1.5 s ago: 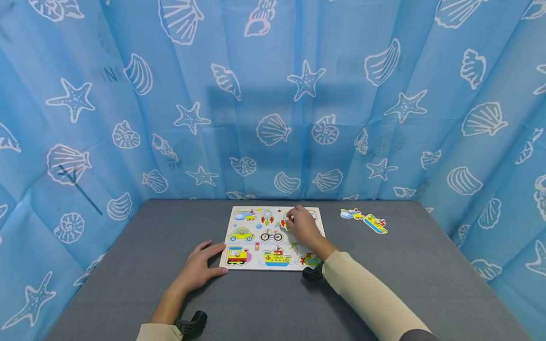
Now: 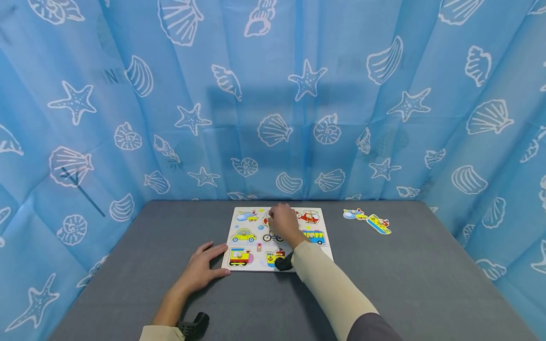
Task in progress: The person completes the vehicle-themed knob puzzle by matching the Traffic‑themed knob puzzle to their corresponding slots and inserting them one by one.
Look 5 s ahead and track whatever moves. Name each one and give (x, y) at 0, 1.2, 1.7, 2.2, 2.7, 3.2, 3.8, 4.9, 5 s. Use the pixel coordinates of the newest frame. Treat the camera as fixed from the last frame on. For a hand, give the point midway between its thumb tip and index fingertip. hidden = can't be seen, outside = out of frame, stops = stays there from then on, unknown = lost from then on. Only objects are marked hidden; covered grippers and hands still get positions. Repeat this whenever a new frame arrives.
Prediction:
right hand: (274, 218) (273, 217) (276, 215) (287, 212) (310, 210) (342, 212) (372, 216) (389, 222) (388, 222)

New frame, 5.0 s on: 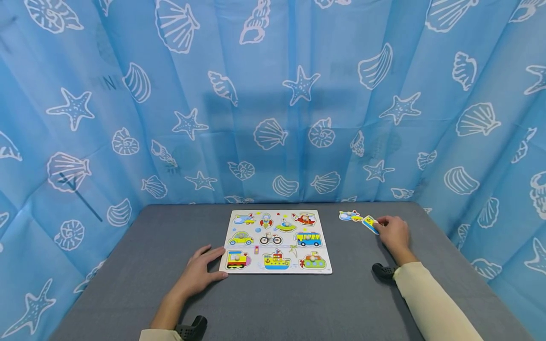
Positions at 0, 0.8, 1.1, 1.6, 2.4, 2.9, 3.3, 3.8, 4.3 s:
yellow and blue ship puzzle piece: (372, 224) (371, 225) (367, 227) (354, 230) (332, 240) (316, 248) (306, 252) (296, 258) (285, 259)
right hand: (383, 223) (383, 224) (379, 226) (364, 228) (340, 238) (324, 246) (313, 251) (301, 257) (290, 258)

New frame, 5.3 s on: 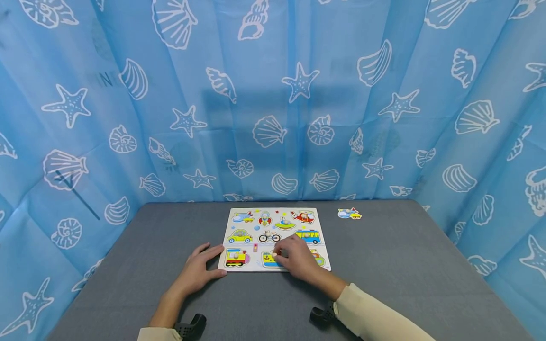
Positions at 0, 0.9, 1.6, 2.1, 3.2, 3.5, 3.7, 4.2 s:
right hand: (279, 257) (286, 248) (319, 225) (342, 214) (356, 211) stops

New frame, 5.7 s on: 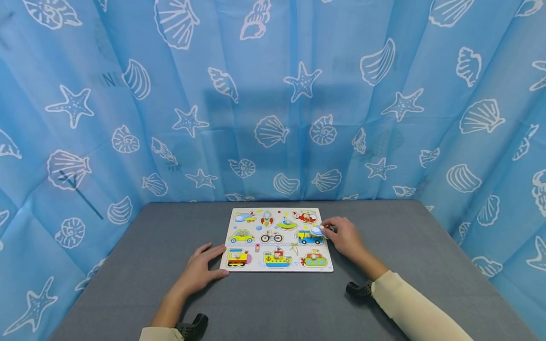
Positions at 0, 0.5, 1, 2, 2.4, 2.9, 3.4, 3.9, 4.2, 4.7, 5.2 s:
blue and yellow airplane puzzle piece: (320, 230) (305, 235) (291, 233) (274, 219) (267, 217) (260, 217) (252, 216) (247, 217) stops
right hand: (327, 228) (312, 233) (296, 232) (280, 217) (273, 216) (266, 215) (258, 213) (253, 215) stops

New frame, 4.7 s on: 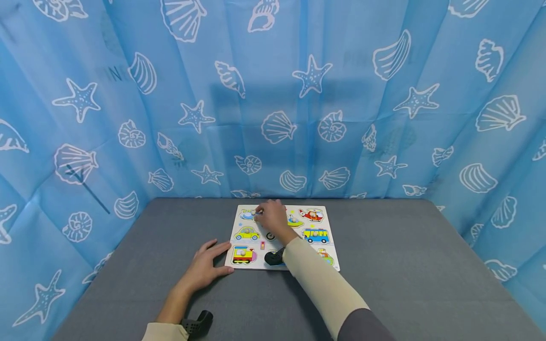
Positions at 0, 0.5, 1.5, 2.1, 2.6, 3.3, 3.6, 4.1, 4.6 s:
right hand: (261, 215) (261, 216) (257, 214) (258, 214) (260, 214) (262, 212) (268, 213) (286, 217) unknown

